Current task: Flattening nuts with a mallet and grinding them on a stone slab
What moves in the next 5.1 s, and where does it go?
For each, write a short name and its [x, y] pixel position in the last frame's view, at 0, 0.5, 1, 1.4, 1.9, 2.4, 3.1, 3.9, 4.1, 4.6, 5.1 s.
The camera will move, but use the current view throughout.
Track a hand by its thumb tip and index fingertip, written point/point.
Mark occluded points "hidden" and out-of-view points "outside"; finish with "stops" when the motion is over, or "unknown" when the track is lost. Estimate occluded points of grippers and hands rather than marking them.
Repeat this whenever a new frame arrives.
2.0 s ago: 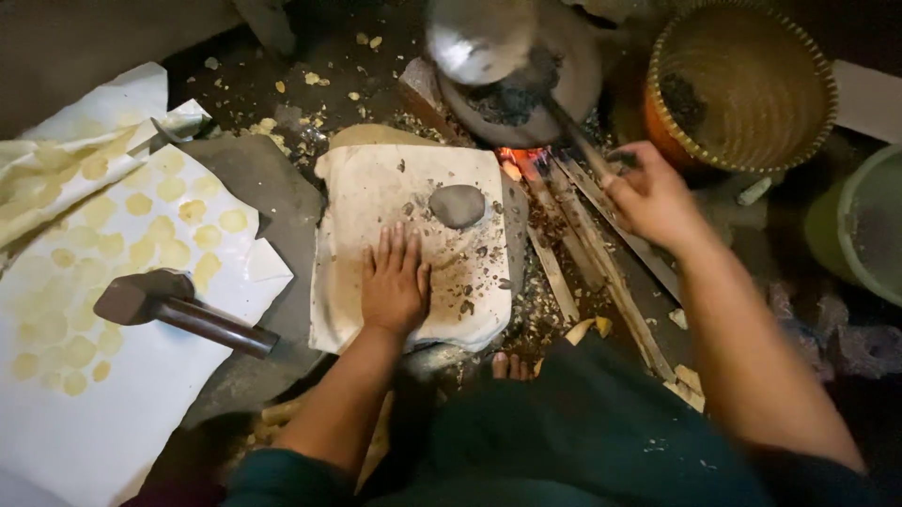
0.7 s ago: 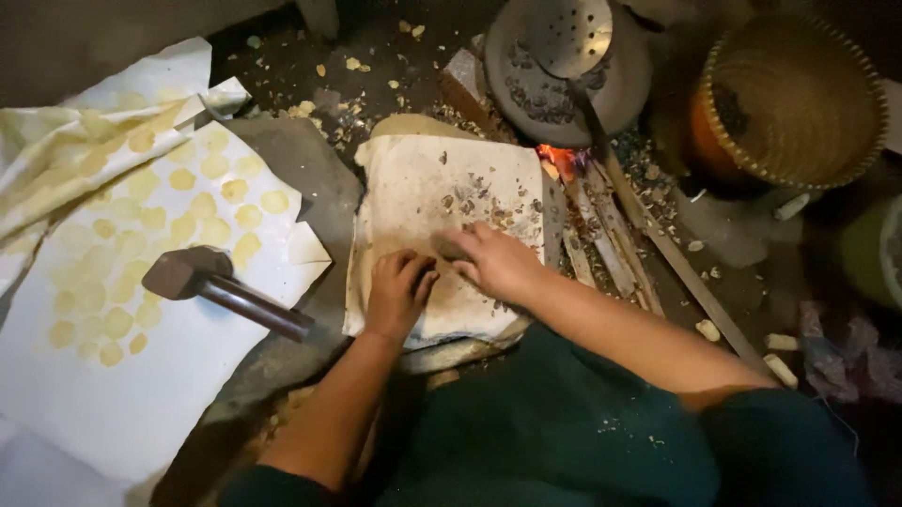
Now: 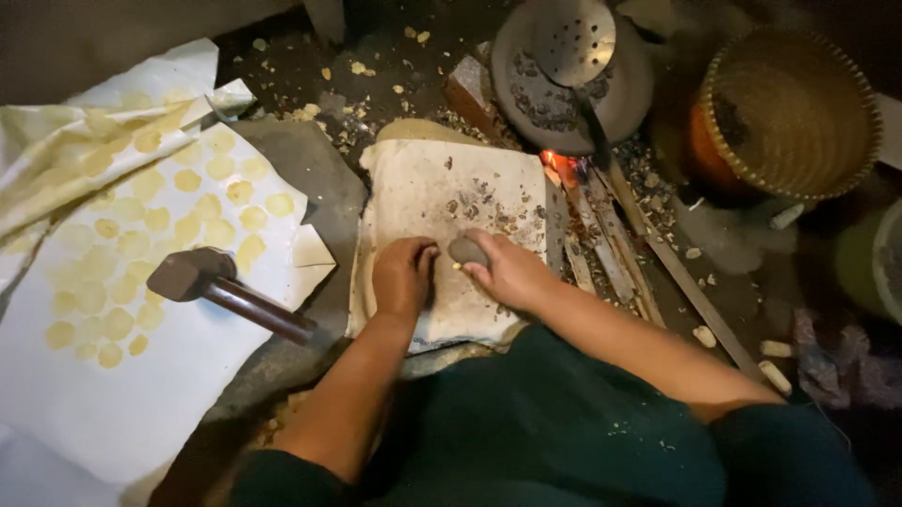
long-handled slotted metal ladle: [591, 118] [591, 118] [591, 118] [591, 118] [591, 118] [596, 112] [634, 139] [652, 140] [636, 146] [642, 134] [660, 129]
round grey pounding stone: [468, 252] [487, 234] [482, 227] [485, 222] [485, 222] [485, 222] [485, 222] [488, 282] [493, 294] [482, 292] [482, 292]
small pale nut kernel: [457, 266] [457, 266] [457, 266] [467, 229] hidden hidden hidden hidden hidden hidden hidden
left hand: [434, 252]/[431, 249] [455, 249]/[451, 244] [444, 243]/[444, 238] [432, 233]/[434, 226] [450, 232]/[458, 240] [465, 269]/[462, 246] [481, 254]/[470, 227] [501, 308]/[509, 258] [499, 323]/[506, 274] [471, 250]/[457, 233] [465, 258]/[451, 259]
right hand: [468, 263]/[467, 231] [486, 250]/[488, 219] [472, 257]/[467, 227] [466, 238]/[462, 228] [482, 221]/[477, 211] [602, 164]/[618, 170] [640, 188]/[646, 183] [658, 189]/[661, 169] [655, 183]/[648, 168] [644, 215]/[645, 174] [660, 184]/[665, 167]

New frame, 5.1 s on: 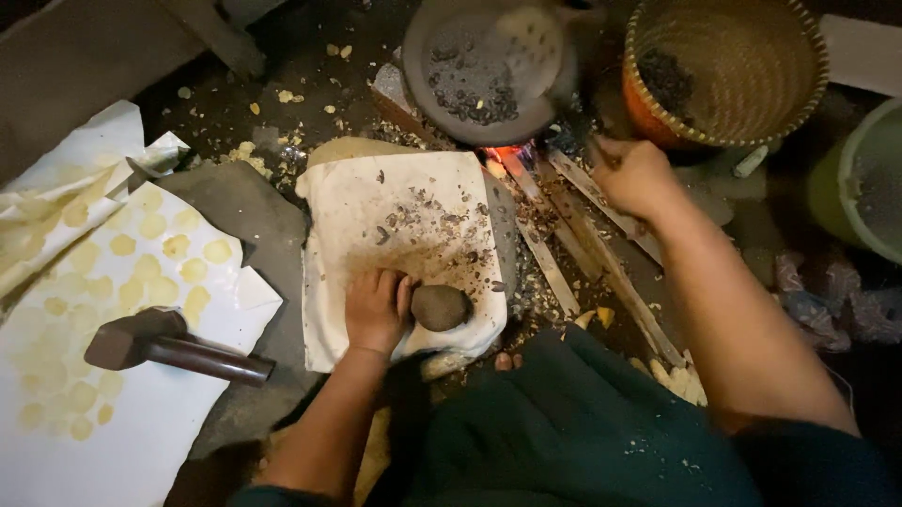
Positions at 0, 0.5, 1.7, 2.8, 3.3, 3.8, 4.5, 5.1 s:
long-handled slotted metal ladle: [575, 118] [554, 104] [568, 104] [541, 131] [550, 122] [527, 130] [548, 110] [527, 135]
right hand: [598, 169]/[603, 151] [581, 191]/[578, 142] [587, 189]/[589, 143] [582, 185]/[587, 165] [574, 202]/[576, 159] [570, 180]/[572, 155] [584, 178]/[588, 153] [581, 182]/[582, 159]

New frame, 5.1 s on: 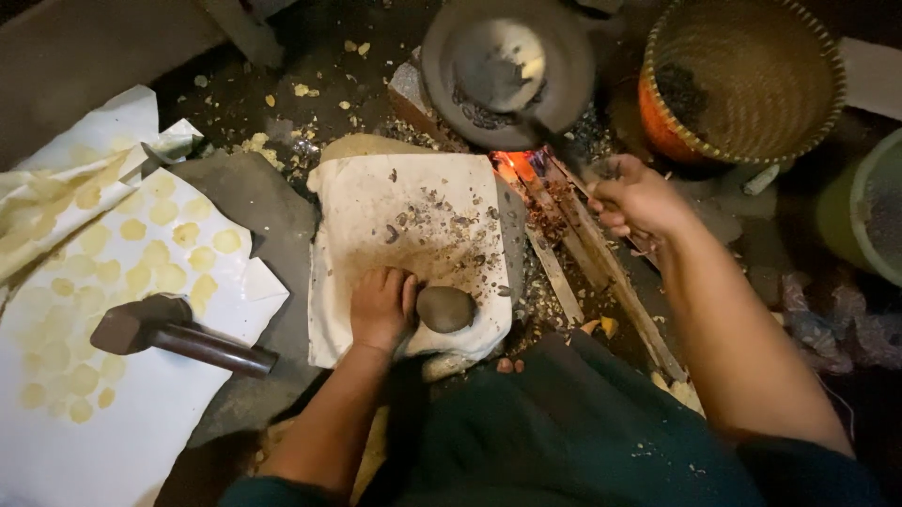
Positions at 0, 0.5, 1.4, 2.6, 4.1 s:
long-handled slotted metal ladle: [547, 138] [542, 142] [547, 132] [497, 215] [525, 132]
round grey pounding stone: [445, 308] [445, 308] [445, 308] [445, 308] [445, 266]
left hand: [417, 279]/[406, 280] [416, 280]/[408, 281] [419, 280]/[409, 281] [431, 272]/[388, 220] [405, 289]/[402, 280]
right hand: [597, 187]/[598, 165] [594, 189]/[597, 167] [601, 180]/[604, 159] [616, 290]/[592, 243] [441, 279]/[440, 245]

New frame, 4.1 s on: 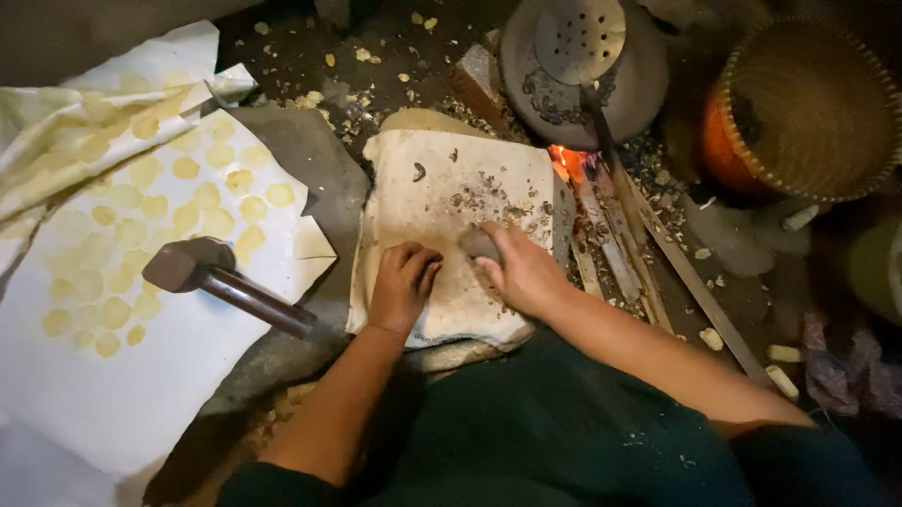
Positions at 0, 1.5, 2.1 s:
round grey pounding stone: [479, 246] [458, 245] [494, 236]
left hand: [438, 263]/[437, 253] [431, 267]/[428, 264] [458, 248]/[451, 240]
right hand: [477, 258]/[480, 224] [464, 266]/[463, 236] [495, 254]/[501, 220]

